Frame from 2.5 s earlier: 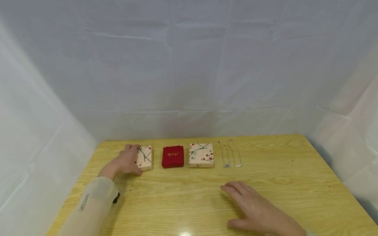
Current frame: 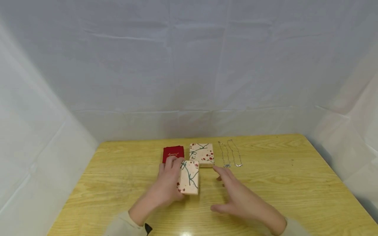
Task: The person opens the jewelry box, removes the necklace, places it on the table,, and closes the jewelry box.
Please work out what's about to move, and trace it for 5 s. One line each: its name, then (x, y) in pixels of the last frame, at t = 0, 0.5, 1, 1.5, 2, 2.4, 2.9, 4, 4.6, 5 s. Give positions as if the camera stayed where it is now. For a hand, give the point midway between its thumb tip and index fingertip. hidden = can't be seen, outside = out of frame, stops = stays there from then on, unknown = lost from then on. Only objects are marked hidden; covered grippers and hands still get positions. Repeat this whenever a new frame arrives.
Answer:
cream floral box lid: (187, 176) (201, 185) (205, 187) (208, 186) (210, 187) (210, 188) (211, 190) (211, 189) (215, 187) (220, 187)
left hand: (180, 175) (191, 182) (193, 185) (195, 184) (197, 186) (198, 188) (199, 189) (194, 185) (193, 185) (192, 187)

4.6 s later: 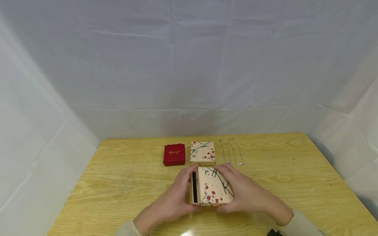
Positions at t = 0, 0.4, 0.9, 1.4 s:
cream floral box lid: (216, 186) (221, 185) (228, 185) (236, 184)
black velvet insert pad: (194, 187) (198, 189) (201, 191) (202, 195)
right hand: (209, 185) (214, 184) (220, 183) (227, 183)

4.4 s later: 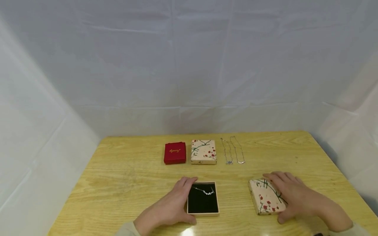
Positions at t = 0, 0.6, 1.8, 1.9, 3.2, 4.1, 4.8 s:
silver beaded necklace: (206, 193) (206, 193) (206, 193) (206, 193) (206, 191) (204, 201) (204, 195)
right hand: (259, 193) (236, 185) (210, 188) (210, 187) (210, 186) (204, 183) (205, 179)

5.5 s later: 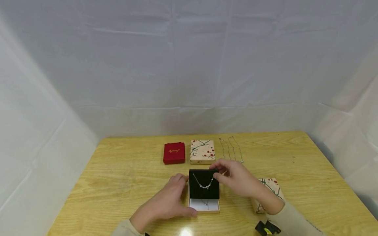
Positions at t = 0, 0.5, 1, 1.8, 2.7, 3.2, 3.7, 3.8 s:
silver beaded necklace: (204, 187) (204, 185) (204, 185) (202, 183) (199, 182) (200, 182) (200, 173) (199, 173)
left hand: (189, 191) (189, 179) (191, 181) (189, 178) (191, 180) (192, 180) (193, 182) (194, 183)
right hand: (206, 170) (206, 169) (207, 168) (198, 180) (198, 182) (198, 181) (198, 172) (197, 170)

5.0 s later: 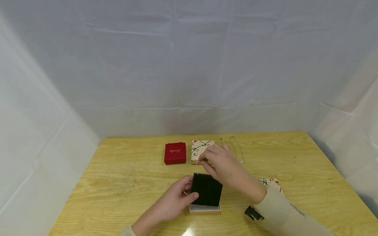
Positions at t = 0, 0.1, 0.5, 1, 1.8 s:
silver beaded necklace: (198, 165) (198, 165) (200, 165) (204, 164) (210, 164)
right hand: (195, 161) (195, 161) (197, 161) (200, 161) (205, 158)

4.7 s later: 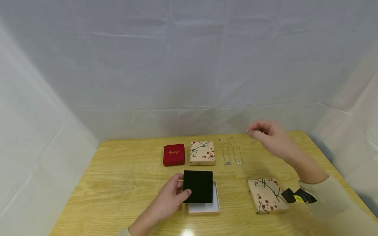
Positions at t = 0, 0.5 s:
silver beaded necklace: (248, 138) (264, 127)
right hand: (242, 132) (256, 123)

